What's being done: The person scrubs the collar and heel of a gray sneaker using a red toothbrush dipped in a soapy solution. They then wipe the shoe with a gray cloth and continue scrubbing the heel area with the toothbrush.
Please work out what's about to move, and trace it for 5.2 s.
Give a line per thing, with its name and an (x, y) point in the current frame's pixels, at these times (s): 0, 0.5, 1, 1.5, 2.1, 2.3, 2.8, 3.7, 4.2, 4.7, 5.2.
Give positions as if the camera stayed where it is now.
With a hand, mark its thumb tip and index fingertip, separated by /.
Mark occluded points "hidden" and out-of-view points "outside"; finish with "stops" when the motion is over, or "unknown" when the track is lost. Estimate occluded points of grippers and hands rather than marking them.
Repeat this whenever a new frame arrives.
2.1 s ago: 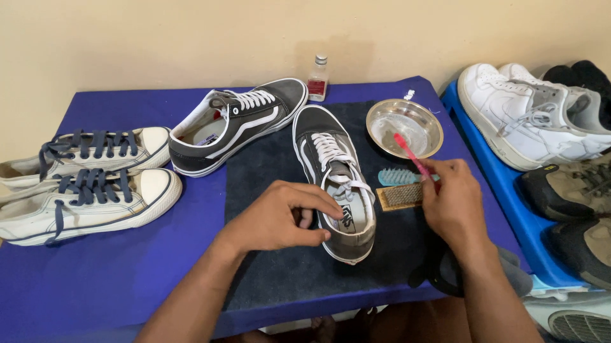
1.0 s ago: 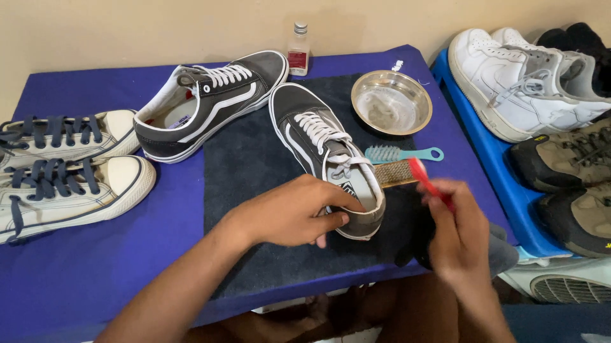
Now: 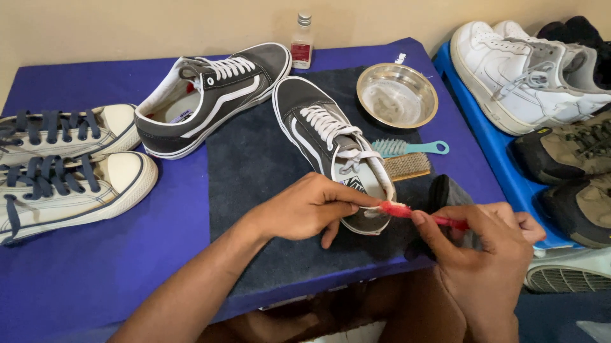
red toothbrush: (437, 220) (436, 220) (434, 211) (423, 200) (419, 201) (415, 207) (407, 220) (436, 227) (413, 226) (447, 222) (428, 202)
left hand: (355, 209)/(387, 207) (354, 207)/(380, 208) (354, 208)/(377, 210) (351, 210)/(376, 210) (348, 210)/(376, 210) (349, 209)/(378, 209) (353, 209)/(379, 209) (345, 201)/(380, 201) (339, 194)/(380, 199) (339, 197)/(378, 196) (335, 201)/(377, 200)
right hand: (417, 213)/(433, 224) (418, 211)/(434, 223) (413, 205)/(434, 212) (408, 196)/(423, 201) (400, 199)/(412, 202) (391, 209)/(409, 212) (382, 223)/(403, 221) (396, 217)/(438, 219) (368, 217)/(399, 227) (414, 210)/(449, 220) (413, 197)/(422, 203)

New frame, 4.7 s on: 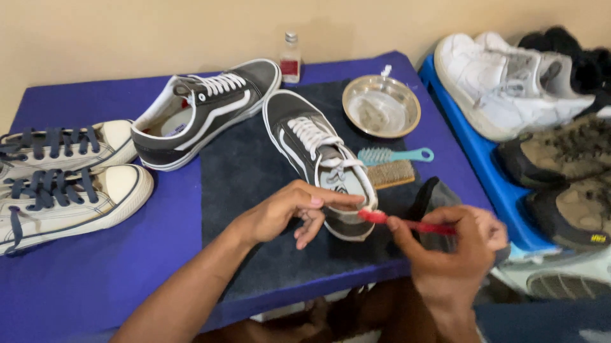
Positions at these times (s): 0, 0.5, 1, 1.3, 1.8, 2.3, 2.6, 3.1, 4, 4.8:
red toothbrush: (427, 227) (410, 208) (409, 203) (395, 217) (398, 212) (406, 203) (417, 205) (418, 224) (409, 228) (422, 231)
left hand: (321, 203)/(361, 202) (318, 207)/(359, 206) (312, 215)/(352, 207) (309, 214)/(350, 208) (309, 214)/(350, 208) (315, 216)/(356, 208) (331, 217)/(346, 208) (336, 212)/(353, 208) (334, 213)/(363, 211) (333, 216)/(364, 213)
right hand: (396, 216)/(428, 225) (395, 204)/(404, 209) (392, 200)/(403, 205) (369, 221)/(384, 221) (376, 212)/(389, 214) (389, 201)/(397, 205) (404, 197)/(414, 206) (372, 220)/(412, 224) (366, 216)/(400, 223) (379, 223)/(405, 232)

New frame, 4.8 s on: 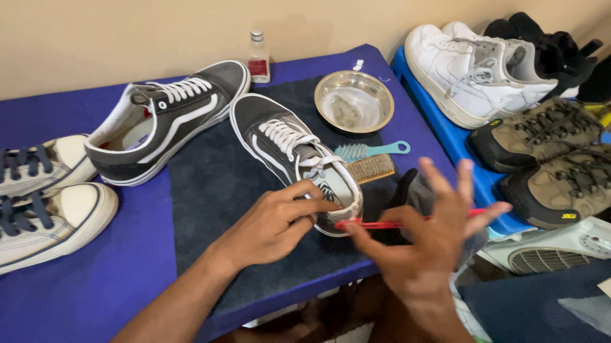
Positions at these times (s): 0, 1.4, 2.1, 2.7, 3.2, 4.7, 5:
red toothbrush: (401, 224) (409, 214) (415, 209) (403, 213) (405, 206) (359, 180) (356, 176)
left hand: (311, 216)/(341, 211) (308, 217)/(343, 205) (309, 214)/(342, 208) (310, 215)/(339, 205) (319, 208)/(306, 194) (297, 245)/(266, 159) (294, 248)/(261, 165)
right hand: (358, 219)/(384, 227) (359, 212)/(404, 223) (362, 207)/(406, 213) (355, 212)/(394, 213) (363, 204)/(398, 212) (341, 184)/(357, 185) (343, 179)/(352, 182)

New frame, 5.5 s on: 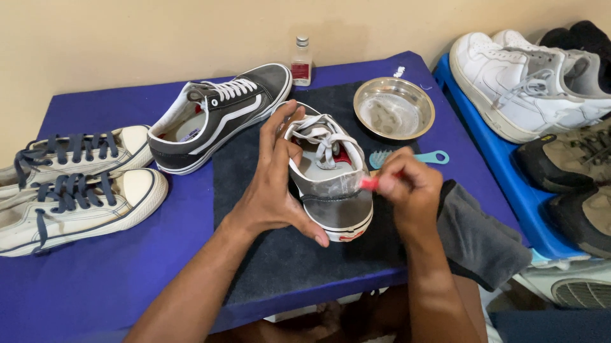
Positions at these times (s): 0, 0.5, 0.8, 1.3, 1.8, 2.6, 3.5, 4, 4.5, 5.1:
gray sneaker with white stripe: (328, 172) (330, 172) (328, 172) (329, 171) (327, 172) (328, 173) (340, 168) (330, 172) (315, 174) (308, 171)
red toothbrush: (382, 181) (401, 174) (396, 184) (406, 180) (400, 182) (388, 182) (432, 190) (405, 178) (385, 199) (360, 222)
left hand: (326, 247)/(303, 161) (329, 244)/(302, 165) (331, 246)/(305, 162) (333, 244)/(305, 162) (333, 243)/(306, 162) (332, 242)/(303, 169) (357, 236)/(320, 174) (340, 230)/(305, 171) (318, 217)/(288, 165) (245, 139)/(257, 137)
right hand: (379, 178)/(382, 185) (382, 168)/(389, 180) (360, 186)/(394, 192) (374, 177)/(404, 189) (366, 182)/(404, 189) (367, 183)/(384, 186) (363, 194)/(413, 191) (385, 178)/(400, 177) (384, 231)/(377, 188) (328, 247)/(352, 191)

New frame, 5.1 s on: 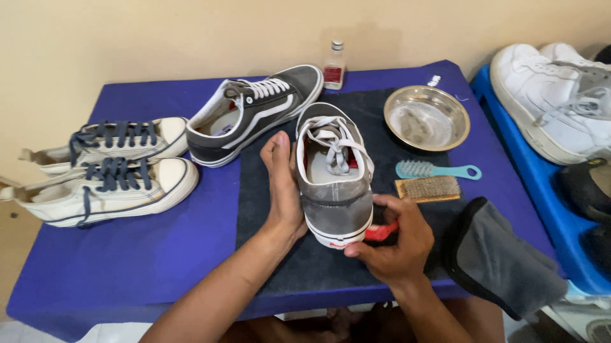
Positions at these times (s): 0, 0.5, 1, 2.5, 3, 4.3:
red toothbrush: (382, 232) (368, 245) (394, 184) (431, 156) (431, 157) (378, 206)
left hand: (276, 139)/(287, 138) (290, 139)/(321, 130) (298, 140)/(324, 144) (297, 127)/(338, 129) (300, 133)/(329, 123) (302, 147)/(318, 130)
right hand: (347, 253)/(376, 200) (348, 274)/(365, 199) (402, 198)/(396, 162) (431, 168)/(427, 143) (428, 180)/(427, 151) (385, 200)/(389, 209)

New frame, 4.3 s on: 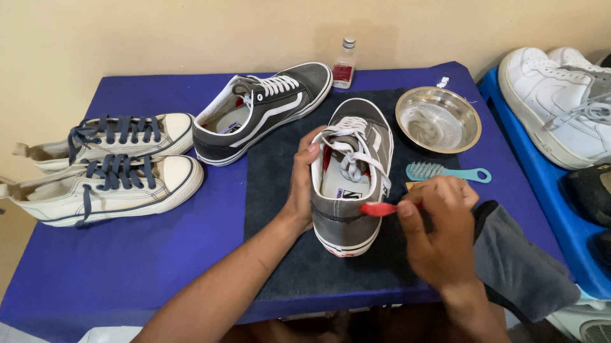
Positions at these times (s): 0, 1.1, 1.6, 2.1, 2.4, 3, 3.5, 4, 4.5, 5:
gray sneaker with white stripe: (350, 176) (354, 175) (352, 174) (353, 177) (354, 176) (362, 171) (367, 170) (366, 172) (354, 173) (356, 176)
red toothbrush: (393, 209) (431, 206) (428, 209) (417, 200) (422, 198) (443, 223) (454, 219) (459, 216) (420, 214) (411, 215)
left hand: (314, 146)/(329, 128) (323, 149)/(334, 128) (321, 149)/(335, 131) (324, 146)/(348, 136) (323, 145)/(344, 133) (344, 154)/(335, 129) (354, 157)/(338, 128) (350, 158)/(337, 131) (311, 140)/(340, 151) (321, 142)/(349, 142)
right hand: (402, 202)/(404, 211) (401, 197)/(436, 202) (397, 201)/(431, 204) (399, 194)/(418, 193) (406, 192)/(433, 190) (395, 214)/(452, 215) (414, 203)/(464, 215) (431, 200)/(475, 212) (416, 203)/(431, 210) (425, 205)/(429, 213)

